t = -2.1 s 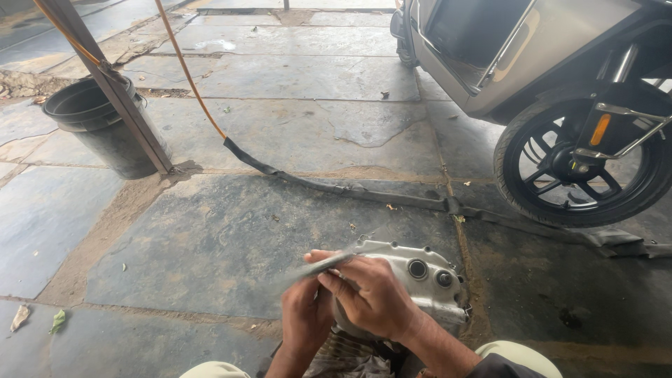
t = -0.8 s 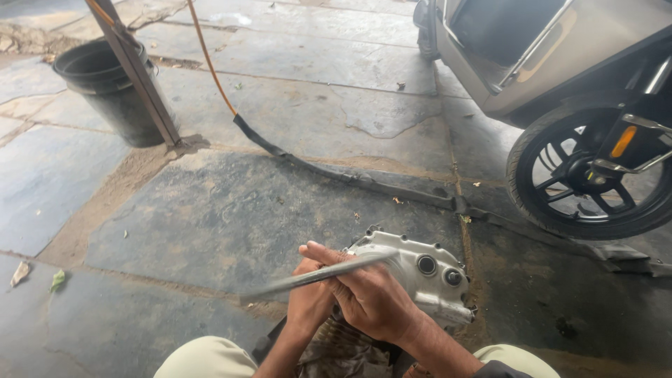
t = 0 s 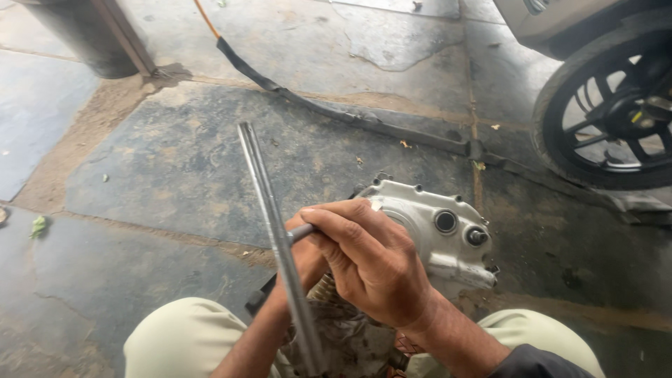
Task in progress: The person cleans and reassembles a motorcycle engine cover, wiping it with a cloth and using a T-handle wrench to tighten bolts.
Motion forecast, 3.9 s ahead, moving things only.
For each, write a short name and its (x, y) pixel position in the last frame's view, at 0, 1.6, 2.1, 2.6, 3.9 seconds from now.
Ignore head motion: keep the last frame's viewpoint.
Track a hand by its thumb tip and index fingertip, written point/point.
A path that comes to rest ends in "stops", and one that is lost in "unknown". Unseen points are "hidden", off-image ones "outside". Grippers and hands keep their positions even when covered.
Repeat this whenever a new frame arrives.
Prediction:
steel T-handle wrench: (289, 239) (387, 170) (386, 170) (385, 170) (372, 194)
left hand: (352, 214)/(345, 220) (369, 204)/(361, 214) (355, 206)/(356, 199) (367, 210)/(364, 210) (356, 198)/(358, 220)
right hand: (311, 237)/(305, 212) (380, 202)/(378, 195) unknown

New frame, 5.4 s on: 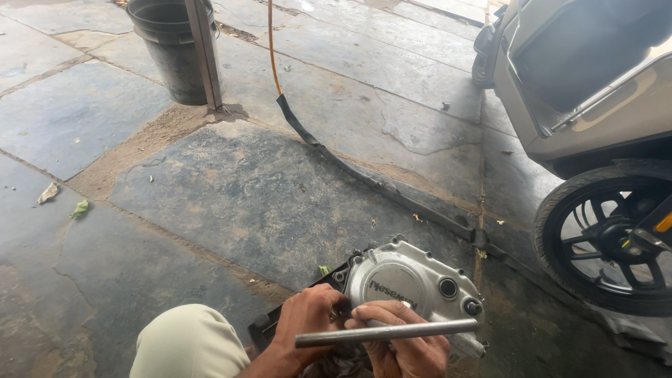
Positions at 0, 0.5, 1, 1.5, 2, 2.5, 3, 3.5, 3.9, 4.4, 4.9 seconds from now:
steel T-handle wrench: (384, 332) (368, 323) (361, 343) (348, 349) (345, 322) (359, 330) (371, 317) (358, 315) (369, 348) (365, 314) (383, 338)
left hand: (345, 320)/(344, 309) (344, 316)/(342, 309) (344, 323)/(344, 309) (348, 318)/(342, 308) (349, 316)/(336, 323) (343, 321)/(340, 312) (355, 324)/(339, 321) stops
right hand: (353, 322)/(357, 313) (342, 333)/(352, 321) (350, 344)/(345, 316) (338, 343)/(342, 328) (390, 344)/(347, 310) (401, 301)/(366, 325) (389, 329)/(356, 327) (361, 343)/(348, 307) (382, 290)/(361, 338) (366, 350)/(359, 306) (392, 285)/(375, 334)

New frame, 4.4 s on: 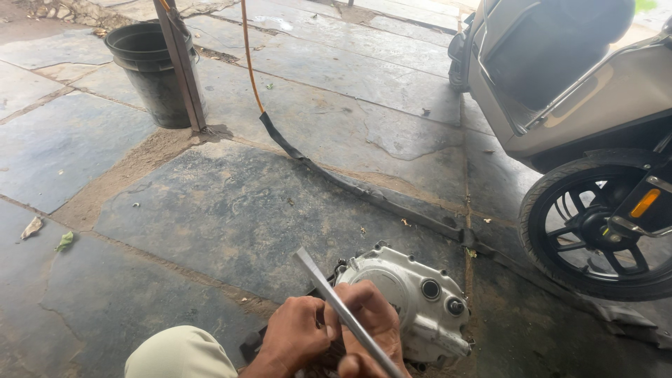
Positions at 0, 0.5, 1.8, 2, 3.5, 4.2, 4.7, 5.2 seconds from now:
steel T-handle wrench: (348, 318) (368, 341) (446, 300) (413, 318) outside outside outside (434, 296)
left hand: (330, 329)/(325, 330) (328, 327)/(326, 326) (332, 315)/(335, 302) (338, 305)/(339, 284) (312, 309)/(304, 292) unknown
right hand: (340, 352)/(336, 311) (369, 287)/(356, 337) (467, 323)/(427, 320) (390, 301)/(379, 329) outside outside outside (507, 269)/(430, 314)

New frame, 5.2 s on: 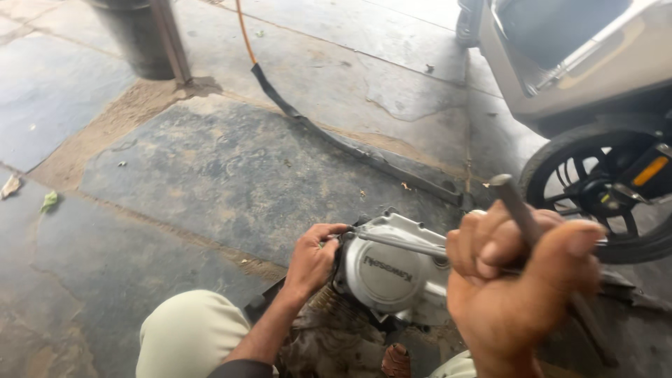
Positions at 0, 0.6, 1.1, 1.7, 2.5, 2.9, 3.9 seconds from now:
steel T-handle wrench: (472, 259) (421, 225) (382, 214) (372, 225) (334, 220) (330, 242) (342, 226)
left hand: (332, 238)/(342, 226) (341, 246)/(353, 235) (346, 246)/(357, 236) (355, 241)/(360, 239) (354, 234)/(355, 235) (358, 236)/(351, 235) (364, 249)/(354, 230)
right hand: (603, 233)/(495, 277) (405, 187)/(381, 215) (391, 220)/(375, 195) (395, 192)/(363, 221) (361, 205)/(338, 217) (341, 204)/(341, 244) (355, 244)/(350, 215)

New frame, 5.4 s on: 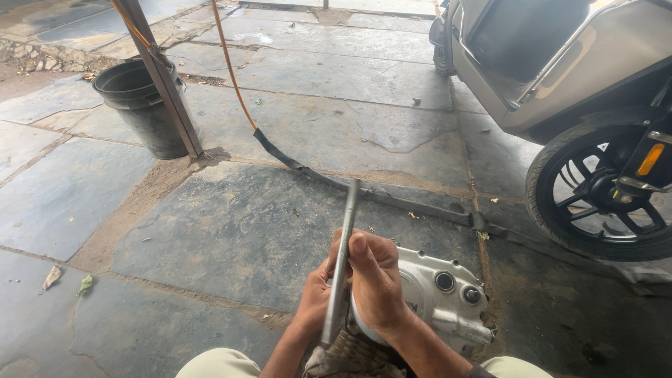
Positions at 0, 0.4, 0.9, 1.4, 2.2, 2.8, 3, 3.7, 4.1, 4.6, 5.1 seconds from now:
steel T-handle wrench: (341, 265) (364, 257) (533, 245) (647, 331) (618, 350) outside (463, 365) (463, 347) (436, 355) (401, 367) (431, 374)
left hand: (352, 272)/(355, 272) (354, 275)/(357, 269) (346, 284)/(345, 257) (408, 376)/(415, 369) (398, 371)/(401, 363) (407, 368)/(395, 355) (403, 368)/(396, 357) (397, 363)/(391, 354) (396, 365)/(388, 363) stops
right hand: (362, 242)/(336, 273) (373, 257)/(352, 267) outside/(572, 251) outside outside/(612, 367) outside outside outside outside outside (409, 375)/(412, 362)

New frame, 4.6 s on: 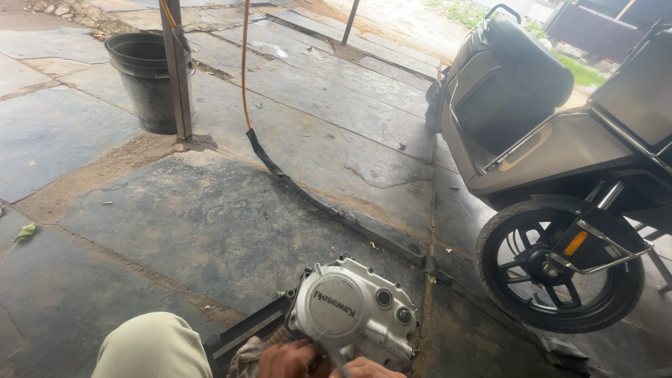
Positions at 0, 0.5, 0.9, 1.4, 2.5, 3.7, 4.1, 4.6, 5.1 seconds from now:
steel T-handle wrench: (331, 352) (355, 366) (349, 363) (365, 372) (358, 367) outside outside outside outside
left hand: (327, 357)/(316, 346) (327, 357)/(318, 349) (325, 358)/(321, 349) (323, 359)/(318, 353) (329, 352)/(313, 339) (332, 371)/(331, 360) (295, 366)/(291, 347) (271, 351)/(267, 323) (277, 356)/(268, 332)
right hand: (337, 372)/(338, 363) (335, 361)/(341, 352) (341, 361)/(348, 351) (341, 362)/(351, 355) (326, 371)/(330, 366) outside outside outside outside

